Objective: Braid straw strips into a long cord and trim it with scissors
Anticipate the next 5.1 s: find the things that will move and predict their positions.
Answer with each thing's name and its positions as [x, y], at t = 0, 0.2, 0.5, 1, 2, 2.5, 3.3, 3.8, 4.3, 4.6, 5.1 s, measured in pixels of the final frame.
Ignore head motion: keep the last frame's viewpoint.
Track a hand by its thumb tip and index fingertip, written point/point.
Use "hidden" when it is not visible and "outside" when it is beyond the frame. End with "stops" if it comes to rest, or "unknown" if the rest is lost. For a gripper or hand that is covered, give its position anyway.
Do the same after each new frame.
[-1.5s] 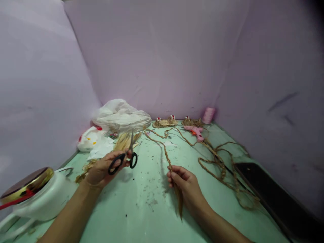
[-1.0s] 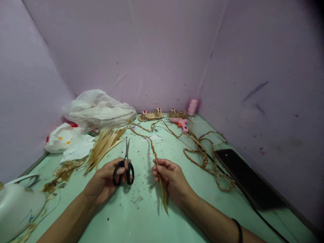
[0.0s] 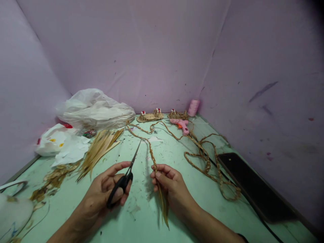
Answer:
black-handled scissors: [128, 175] [127, 178] [134, 181] [136, 180] [130, 187] [136, 185] [131, 181] [136, 184] [136, 188] [131, 183] [128, 178]
braided straw cord: [152, 155] [152, 155] [151, 156] [145, 160] [143, 162] [139, 167] [149, 162] [144, 162] [143, 162] [147, 162] [151, 163]
left hand: [126, 192]/[130, 166] [125, 187]/[136, 178] [129, 199]/[136, 173] [125, 196]/[137, 173] [140, 191]/[135, 178] [148, 192]/[138, 178] [136, 189]/[133, 176] [127, 199]/[139, 175] [122, 205]/[141, 181] [126, 196]/[137, 177] [127, 190]/[130, 171]
right hand: [154, 172]/[154, 170] [154, 173]/[154, 170] [155, 175]/[155, 169] [149, 182]/[148, 178] [149, 181]/[144, 174] [145, 186]/[140, 182] [149, 183]/[151, 178] [147, 189]/[149, 180] [149, 188]/[150, 186] [152, 184]/[154, 179] [151, 182]/[149, 176]

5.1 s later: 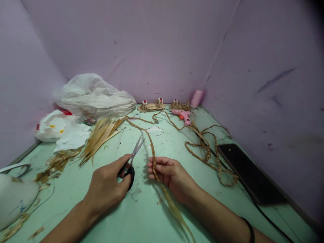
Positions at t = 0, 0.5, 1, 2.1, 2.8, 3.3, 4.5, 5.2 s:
black-handled scissors: [130, 163] [145, 174] [143, 172] [137, 172] [138, 174] [139, 172] stops
braided straw cord: [153, 150] [150, 154] [150, 149] [139, 151] stops
left hand: [129, 174]/[132, 158] [156, 185]/[148, 171] [146, 183]/[145, 168] [122, 184]/[138, 163] [129, 189]/[134, 186] [126, 186]/[138, 163] [126, 182]/[138, 159] [121, 182]/[137, 164]
right hand: [153, 167]/[151, 162] [149, 172]/[150, 173] [154, 165]/[154, 161] [150, 174]/[148, 167] [154, 171]/[152, 166] [151, 175]/[151, 168] [153, 170]/[152, 164] [151, 171]/[152, 167]

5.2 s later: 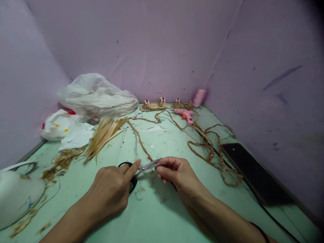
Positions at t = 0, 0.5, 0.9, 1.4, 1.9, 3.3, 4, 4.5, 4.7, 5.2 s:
black-handled scissors: [141, 170] [140, 165] [141, 168] [139, 169] [131, 158] [138, 162] [142, 169] stops
left hand: [125, 180]/[140, 162] [131, 178]/[139, 158] [131, 181]/[140, 158] [125, 183]/[140, 162] [129, 171]/[132, 153] [131, 179]/[137, 160] [132, 182]/[141, 160] [124, 182]/[140, 163] [129, 182]/[142, 165] [132, 182]/[140, 162]
right hand: [154, 169]/[155, 165] [159, 160]/[157, 158] [154, 167]/[151, 166] [154, 167]/[157, 174] [158, 161]/[153, 161] [156, 168]/[151, 158] [153, 174]/[147, 170] [154, 173]/[148, 170] [154, 171]/[148, 164] [153, 173]/[146, 166]

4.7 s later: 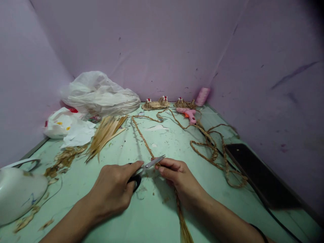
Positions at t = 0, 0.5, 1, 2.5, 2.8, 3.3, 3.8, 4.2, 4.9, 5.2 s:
black-handled scissors: [143, 168] [143, 167] [143, 171] [136, 153] [138, 150] [144, 160] [148, 167] [146, 167] [138, 156] [140, 157]
braided straw cord: [149, 149] [146, 150] [146, 151] [148, 166] [149, 165] [158, 149] [160, 148] [160, 147] [157, 150] [160, 150]
left hand: [130, 181]/[143, 164] [134, 181]/[142, 161] [130, 184]/[142, 163] [147, 156]/[141, 149] [149, 155]/[142, 145] [145, 173]/[146, 158] [137, 182]/[144, 162] [134, 181]/[144, 162] [130, 169]/[138, 158] [132, 170]/[139, 160]
right hand: [156, 170]/[150, 163] [155, 173]/[148, 166] [154, 175]/[146, 172] [152, 183]/[153, 175] [152, 175]/[150, 172] [162, 162]/[162, 159] [166, 160]/[166, 160] [166, 158]/[166, 159] [161, 155]/[162, 161] [163, 156]/[157, 159]

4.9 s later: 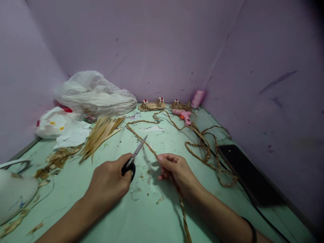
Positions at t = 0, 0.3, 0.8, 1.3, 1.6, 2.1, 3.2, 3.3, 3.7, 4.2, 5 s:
black-handled scissors: [133, 157] [135, 158] [139, 163] [139, 164] [139, 164] [133, 157] [144, 167] [144, 166] [143, 169] [141, 167] [137, 157]
braided straw cord: [152, 151] [155, 151] [164, 146] [159, 147] [157, 147] [159, 147] [147, 149] [147, 149] [147, 150] [147, 149] [150, 152]
left hand: [125, 170]/[133, 159] [127, 170]/[134, 161] [126, 177]/[137, 160] [126, 174]/[136, 159] [125, 173]/[137, 158] [126, 170]/[134, 158] [136, 181]/[143, 159] [136, 182]/[143, 159] [135, 185]/[142, 163] [132, 178]/[140, 173] [131, 172]/[137, 156]
right hand: [156, 156]/[157, 161] [158, 157]/[152, 159] [159, 161]/[164, 160] [156, 162]/[160, 157] [156, 163]/[159, 158] [156, 162]/[157, 154] [153, 165]/[151, 160] [152, 167]/[150, 161] [149, 168]/[149, 172] [150, 168]/[149, 165] [156, 159]/[153, 157]

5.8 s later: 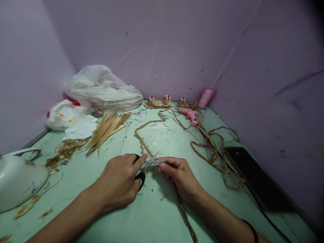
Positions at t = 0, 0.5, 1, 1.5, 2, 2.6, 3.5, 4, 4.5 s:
black-handled scissors: [147, 165] [145, 167] [146, 166] [146, 168] [146, 168] [132, 151] [149, 132] [153, 158] [151, 159]
braided straw cord: [147, 149] [146, 151] [146, 151] [146, 151] [146, 151] [149, 153] [160, 149] [156, 143] [155, 145]
left hand: [137, 176]/[147, 157] [133, 178]/[145, 165] [135, 179]/[147, 160] [133, 179]/[146, 163] [134, 177]/[144, 171] [143, 155]/[137, 147] [155, 140]/[153, 137] [143, 170]/[152, 153] [140, 170]/[151, 154]
right hand: [158, 164]/[156, 168] [157, 166]/[157, 171] [156, 169]/[154, 164] [155, 169]/[152, 167] [157, 166]/[158, 171] [157, 162]/[155, 162] [161, 157]/[159, 157] [163, 157]/[160, 152] [161, 160]/[158, 157]

